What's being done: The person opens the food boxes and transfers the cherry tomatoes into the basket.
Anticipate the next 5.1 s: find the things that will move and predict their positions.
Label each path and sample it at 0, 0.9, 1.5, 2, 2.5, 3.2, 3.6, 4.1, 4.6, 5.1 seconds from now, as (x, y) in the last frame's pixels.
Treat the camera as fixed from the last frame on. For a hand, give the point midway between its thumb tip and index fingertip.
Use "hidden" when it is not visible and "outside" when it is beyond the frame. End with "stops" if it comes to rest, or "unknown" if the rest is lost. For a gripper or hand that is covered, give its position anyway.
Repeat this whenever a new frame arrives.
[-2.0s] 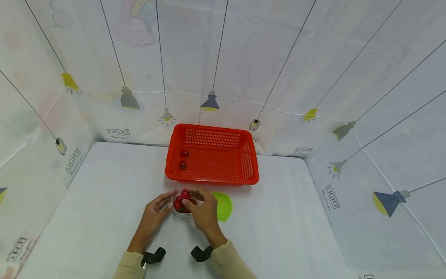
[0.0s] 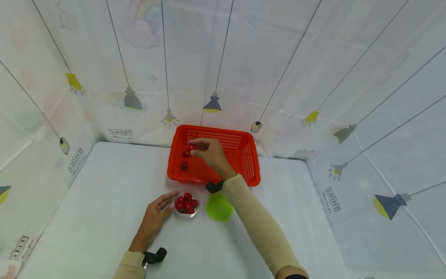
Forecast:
red cherry tomato: (191, 147) (189, 152) (187, 155) (186, 158) stops
right hand: (197, 147) (195, 152) (194, 154) (193, 157) (195, 142) (199, 151) (199, 172) (199, 189) (194, 198) (193, 203)

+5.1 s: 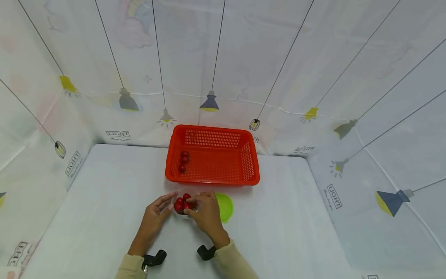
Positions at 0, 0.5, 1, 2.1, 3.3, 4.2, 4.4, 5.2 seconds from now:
red cherry tomato: (187, 206) (187, 203) (188, 191) (192, 160) (193, 147) (194, 150) (194, 151) (193, 156)
right hand: (192, 204) (193, 200) (194, 190) (199, 159) (201, 147) (202, 148) (202, 149) (200, 154)

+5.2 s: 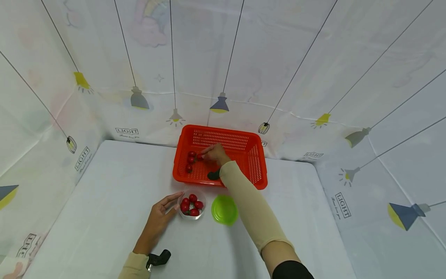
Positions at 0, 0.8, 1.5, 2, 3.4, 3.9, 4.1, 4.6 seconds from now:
right hand: (208, 155) (214, 154) (211, 140) (211, 153) (202, 188) (199, 196) (197, 198) (191, 203)

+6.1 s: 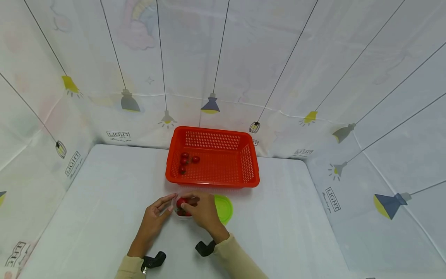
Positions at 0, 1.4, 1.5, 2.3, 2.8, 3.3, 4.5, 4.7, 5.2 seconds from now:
red cherry tomato: (181, 202) (187, 188) (188, 185) (196, 170) (199, 164) (204, 157) (196, 152) stops
right hand: (188, 200) (193, 187) (193, 184) (201, 168) (205, 164) (208, 157) (202, 151) stops

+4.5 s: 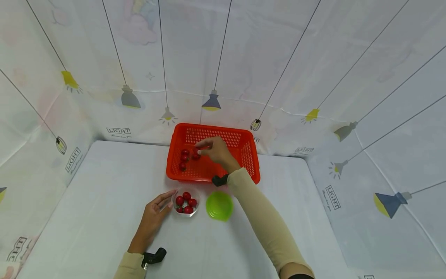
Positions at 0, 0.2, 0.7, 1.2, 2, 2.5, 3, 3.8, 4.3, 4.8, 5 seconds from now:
red cherry tomato: (197, 150) (196, 150) (195, 152) (194, 154) (191, 159) (190, 165) (195, 167) stops
right hand: (203, 149) (202, 150) (202, 152) (200, 154) (199, 158) (199, 159) (200, 149) (198, 150) (200, 167) (198, 182) (196, 185)

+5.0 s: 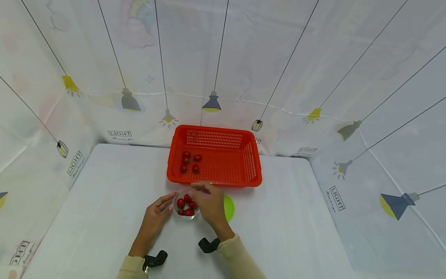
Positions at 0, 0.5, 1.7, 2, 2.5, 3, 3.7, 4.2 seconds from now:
right hand: (196, 187) (194, 193) (190, 197) (189, 197) (191, 196) (191, 200) (191, 197) (193, 191)

